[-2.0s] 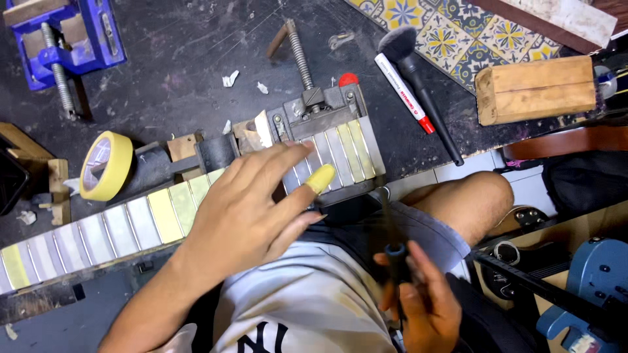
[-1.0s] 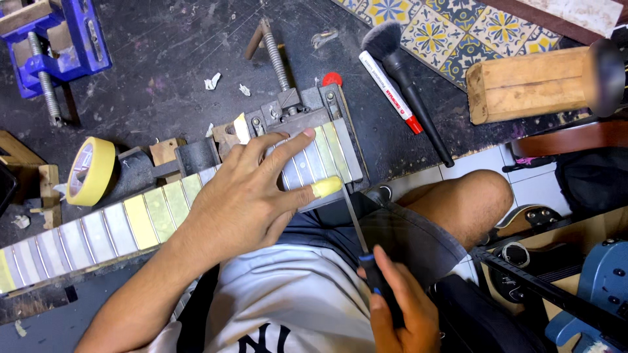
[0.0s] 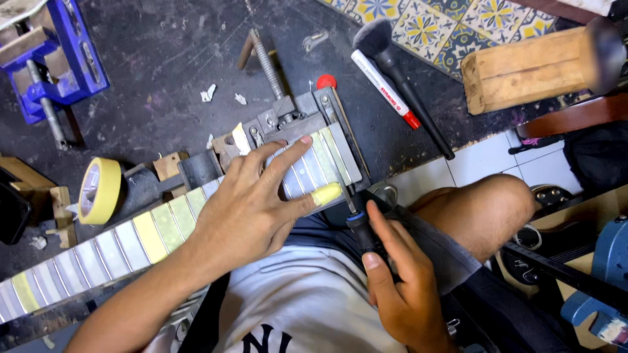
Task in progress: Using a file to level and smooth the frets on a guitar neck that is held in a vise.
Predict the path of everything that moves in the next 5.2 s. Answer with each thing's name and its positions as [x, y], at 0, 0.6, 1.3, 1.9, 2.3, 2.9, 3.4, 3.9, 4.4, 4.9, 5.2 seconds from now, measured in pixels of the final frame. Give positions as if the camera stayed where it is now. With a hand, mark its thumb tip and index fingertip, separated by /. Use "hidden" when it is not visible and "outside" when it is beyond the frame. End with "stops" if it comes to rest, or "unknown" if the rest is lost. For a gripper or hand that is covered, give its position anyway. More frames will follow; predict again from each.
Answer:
metal file with black and blue handle: [354, 215] [349, 210] [354, 217] [368, 248] [365, 244] [372, 256] [357, 225] [341, 191] [344, 186] [342, 188] [367, 240]
left hand: [301, 208]/[320, 198] [296, 202]/[330, 184] [299, 203]/[314, 194] [299, 205]/[323, 193] [301, 204]/[322, 189] [304, 208]/[333, 191] [298, 203]/[318, 201] [308, 206]/[313, 177] [309, 202]/[307, 185] [313, 204]/[311, 193] [308, 201]/[310, 200]
right hand: [375, 252]/[368, 205] [363, 254]/[366, 212] [368, 263]/[369, 221] [377, 279]/[378, 243] [373, 277]/[373, 242] [385, 288]/[384, 249] [374, 270]/[370, 226] [358, 241]/[355, 193] [360, 237]/[356, 189] [361, 234]/[356, 191] [380, 269]/[372, 236]

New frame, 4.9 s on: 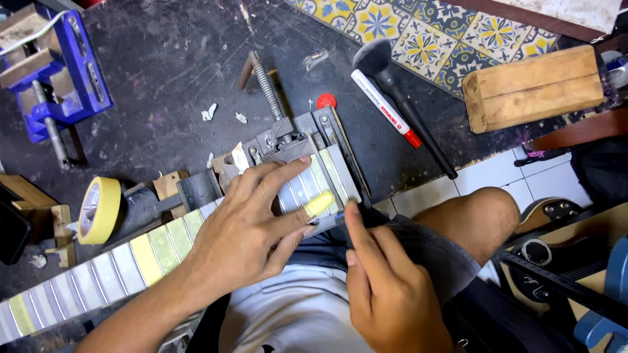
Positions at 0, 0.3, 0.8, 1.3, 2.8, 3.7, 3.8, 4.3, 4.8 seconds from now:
metal file with black and blue handle: [339, 212] [366, 263] [362, 264] [357, 253] [348, 226] [341, 216] [343, 218] [346, 218] [347, 222]
left hand: [309, 228]/[308, 216] [305, 224]/[307, 223] [299, 226]/[318, 216] [303, 225]/[320, 219] [300, 222]/[333, 208] [310, 222]/[316, 202] [311, 221]/[311, 202] [310, 222]/[318, 197] [313, 223]/[311, 199]
right hand: [358, 259]/[353, 215] [379, 295]/[370, 260] [375, 297]/[369, 262] [370, 295]/[369, 256] [359, 280]/[357, 243] [360, 265]/[358, 224] [361, 268]/[360, 226] [367, 271]/[362, 225] [368, 271]/[361, 225]

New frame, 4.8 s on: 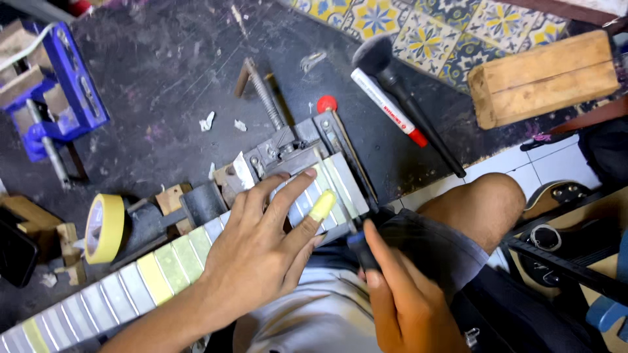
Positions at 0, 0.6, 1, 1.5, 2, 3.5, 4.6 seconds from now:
metal file with black and blue handle: [354, 232] [364, 255] [347, 225] [371, 260] [370, 261] [359, 243] [371, 248]
left hand: [320, 236]/[316, 212] [312, 236]/[327, 214] [314, 240]/[318, 227] [308, 243]/[329, 233] [311, 240]/[325, 232] [307, 243]/[315, 237] [310, 241]/[328, 234]
right hand: [379, 282]/[369, 235] [377, 297]/[376, 253] [365, 268]/[363, 224] [393, 306]/[386, 262] [392, 305]/[386, 261] [378, 293]/[375, 253] [396, 293]/[383, 244]

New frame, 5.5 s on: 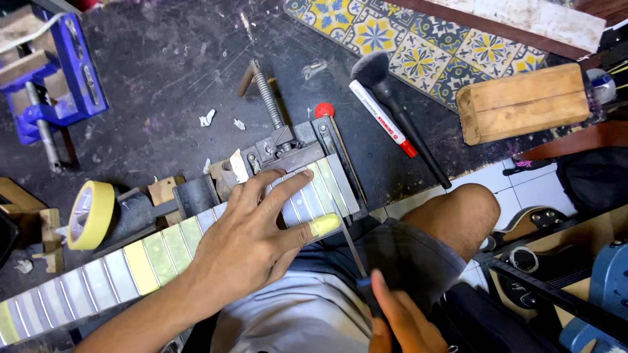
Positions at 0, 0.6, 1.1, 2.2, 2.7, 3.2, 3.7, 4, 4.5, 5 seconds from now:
metal file with black and blue handle: [362, 275] [362, 273] [365, 280] [355, 253] [353, 252] [358, 266] [354, 243] [368, 287] [360, 267] [350, 245]
right hand: [378, 315]/[371, 269] [375, 317]/[370, 265] [382, 317]/[374, 274] [376, 298]/[371, 254] [370, 295]/[364, 258] [377, 307]/[369, 263] [376, 287]/[367, 240] [386, 321]/[379, 279] [377, 310]/[376, 262] [369, 289]/[364, 246]

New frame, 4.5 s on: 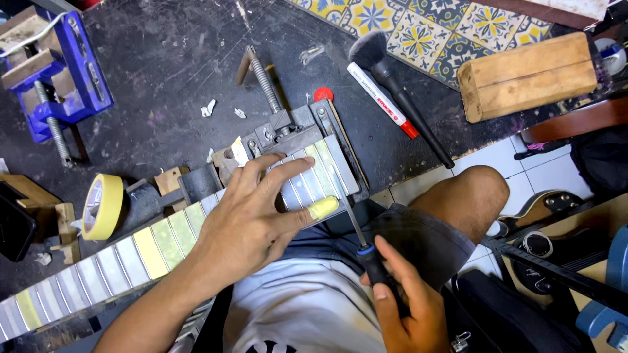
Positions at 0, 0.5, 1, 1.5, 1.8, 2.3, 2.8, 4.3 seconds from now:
metal file with black and blue handle: [364, 246] [352, 224] [357, 251] [365, 263] [348, 230] [352, 231] [355, 239] [359, 255]
left hand: [308, 220]/[321, 212] [302, 220]/[317, 214] [309, 221]/[305, 216] [309, 216]/[319, 207] [305, 220]/[311, 210] [305, 217]/[317, 199] [309, 215]/[312, 199] [307, 219]/[305, 216]
right hand: [382, 288]/[379, 241] [373, 267]/[367, 225] [368, 291]/[370, 256] [375, 299]/[376, 264] [359, 276]/[360, 239] [359, 274]/[361, 239] [357, 275]/[359, 239] [365, 294]/[365, 263]

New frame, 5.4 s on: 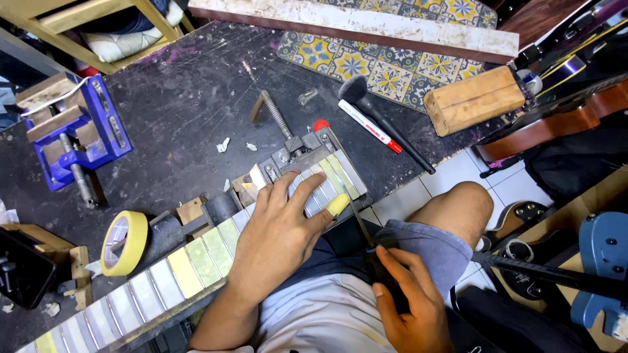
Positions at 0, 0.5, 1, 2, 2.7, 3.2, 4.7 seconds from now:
metal file with black and blue handle: [371, 246] [372, 245] [373, 243] [378, 250] [384, 260] [380, 258] [364, 219]
left hand: [325, 227]/[325, 222] [329, 225]/[328, 220] [324, 227]/[328, 221] [327, 223]/[338, 213] [316, 229]/[337, 210] [324, 226]/[333, 215] [325, 226]/[333, 213]
right hand: [380, 285]/[380, 250] [381, 277]/[382, 240] [388, 277]/[388, 243] [388, 282]/[387, 259] [395, 280]/[389, 258] [395, 286]/[389, 262] [379, 261]/[371, 231]

